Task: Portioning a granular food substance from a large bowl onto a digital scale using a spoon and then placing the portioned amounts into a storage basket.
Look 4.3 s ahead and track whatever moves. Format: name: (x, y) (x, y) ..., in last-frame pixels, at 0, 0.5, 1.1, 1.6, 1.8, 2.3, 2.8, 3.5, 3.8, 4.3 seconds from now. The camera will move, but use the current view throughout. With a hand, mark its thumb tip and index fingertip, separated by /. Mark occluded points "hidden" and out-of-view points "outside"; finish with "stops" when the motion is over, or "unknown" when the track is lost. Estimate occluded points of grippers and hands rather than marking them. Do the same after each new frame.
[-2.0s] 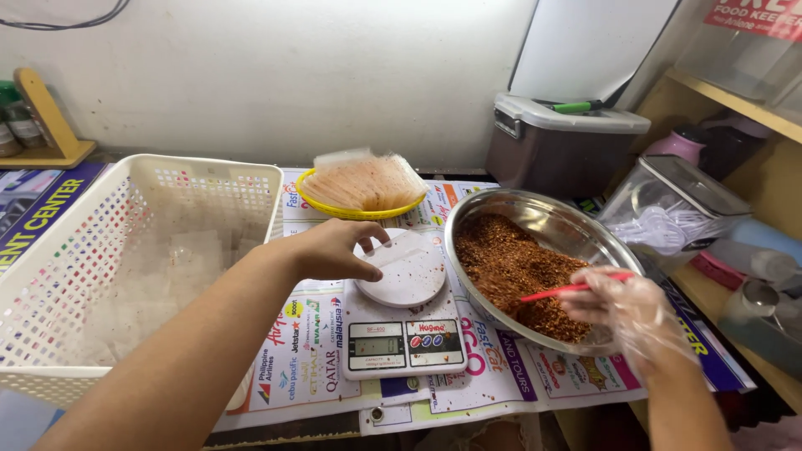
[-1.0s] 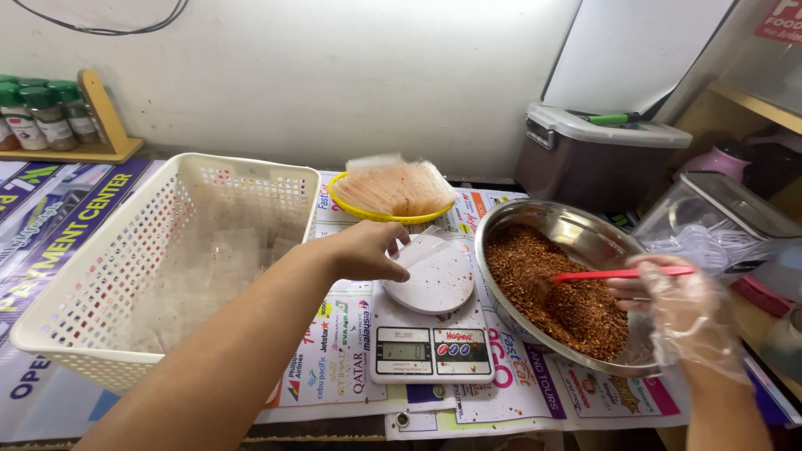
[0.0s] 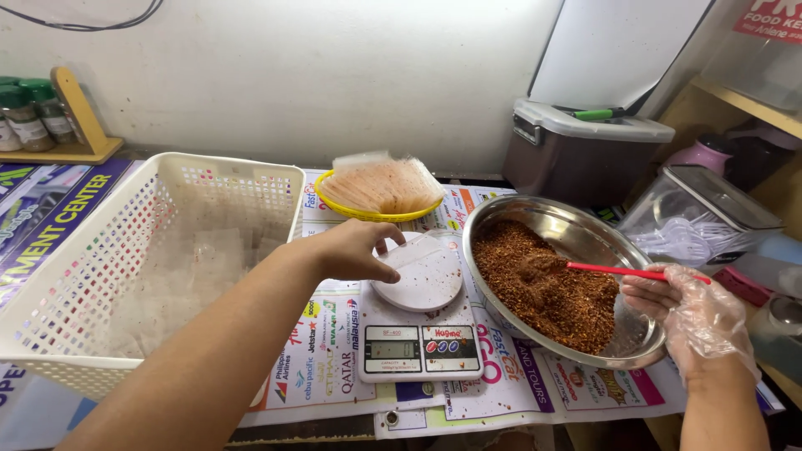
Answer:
red plastic spoon: (614, 271) (611, 270) (589, 269) (532, 248) (508, 245) (493, 292) (551, 358) (514, 338) (533, 346) (504, 332)
small clear plastic pouch: (409, 254) (411, 255) (413, 256) (419, 259) (415, 263) (418, 282) (419, 285) (413, 281) stops
left hand: (396, 281)/(403, 246) (397, 281)/(401, 251) (399, 283)/(404, 253) (400, 287)/(406, 256) (401, 289)/(407, 257) (387, 270)/(403, 237) (387, 270)/(397, 262) (395, 270)/(399, 255) (396, 269)/(398, 258) (367, 259)/(400, 252)
right hand: (665, 272)/(651, 273) (657, 266)/(648, 268) (638, 267)/(621, 269) (597, 239)/(576, 241) (558, 229)/(540, 235) (525, 306)/(510, 293) (602, 374)/(588, 365) (551, 357)/(541, 342) (581, 369)/(565, 356) (545, 359)/(535, 342)

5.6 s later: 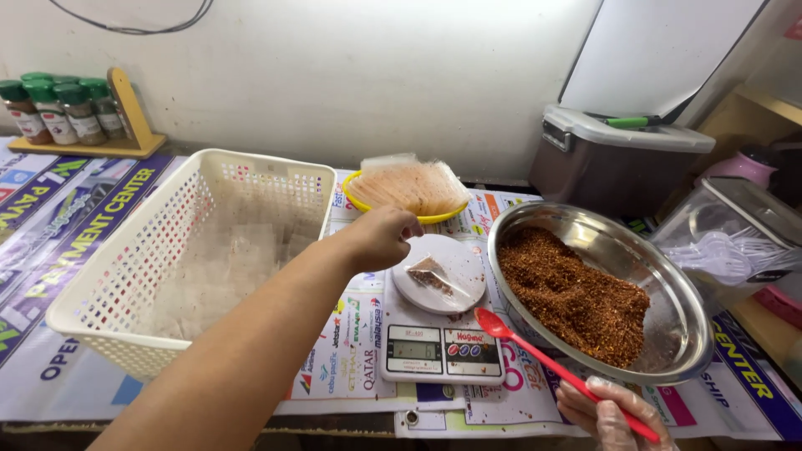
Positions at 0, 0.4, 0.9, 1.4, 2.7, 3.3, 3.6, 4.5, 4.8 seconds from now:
red plastic spoon: (559, 371) (552, 365) (507, 315) (511, 326) (599, 373) (512, 290) (620, 267) (596, 279) (597, 279)
small clear plastic pouch: (441, 282) (441, 282) (441, 287) (440, 288) (440, 284) (438, 263) (433, 252) stops
left hand: (398, 239)/(421, 238) (406, 265)/(428, 262) (413, 282)/(435, 273) (413, 282)/(431, 286) (401, 255)/(419, 256) (436, 283)/(426, 265) (448, 241)/(452, 256) (425, 243)/(422, 251) (419, 247)/(421, 253)
right hand: (606, 401)/(587, 385) (596, 396)/(581, 379) (537, 332)/(530, 318) (549, 353)/(539, 337) (653, 435)/(633, 399) (552, 316)/(541, 300) (656, 286)/(647, 279) (630, 286)/(617, 281) (631, 286)/(618, 281)

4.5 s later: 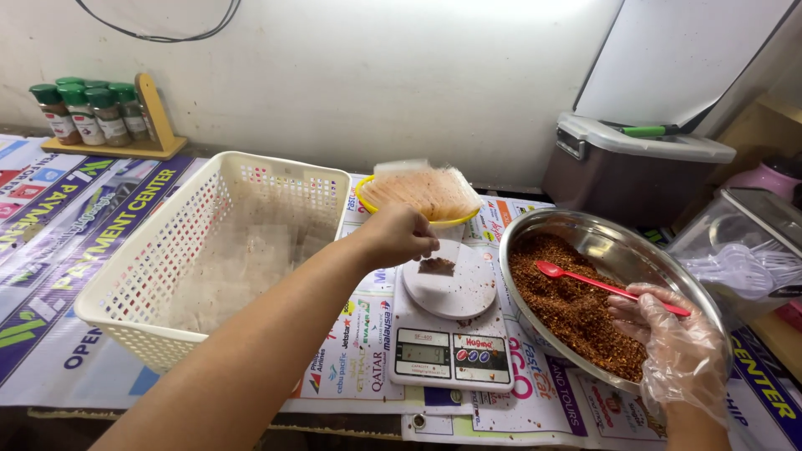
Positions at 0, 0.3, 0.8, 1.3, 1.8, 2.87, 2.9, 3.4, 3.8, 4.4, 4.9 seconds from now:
small clear plastic pouch: (439, 254) (439, 256) (442, 257) (440, 259) (437, 258) (439, 265) (438, 266) (444, 258) (350, 178) (201, 246) (201, 281)
left hand: (435, 246)/(431, 254) (428, 250)/(431, 256) (433, 244)/(435, 247) (429, 243)/(436, 246) (434, 244)/(433, 247) (442, 257)/(451, 255) (443, 259)/(451, 256) (444, 253)/(453, 246) (349, 150)/(390, 123) (183, 216)/(224, 220) (195, 236)/(226, 246)

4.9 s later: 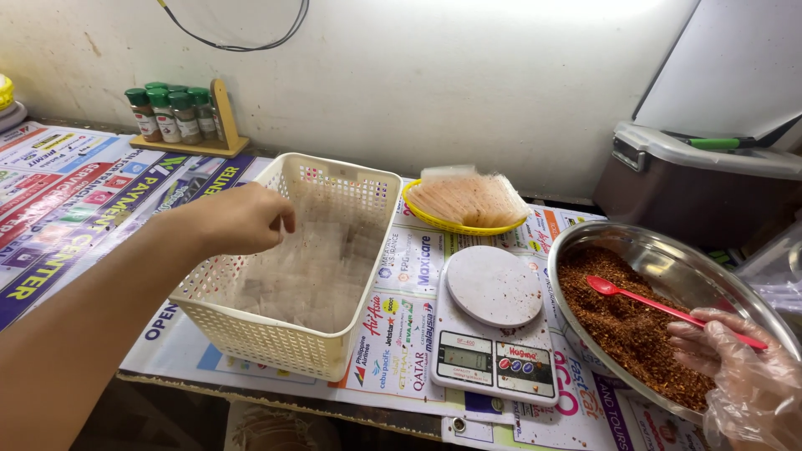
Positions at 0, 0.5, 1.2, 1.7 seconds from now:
left hand: (265, 227)/(289, 238) (313, 234)/(305, 196) (350, 258)/(352, 223) (331, 214)/(324, 183)

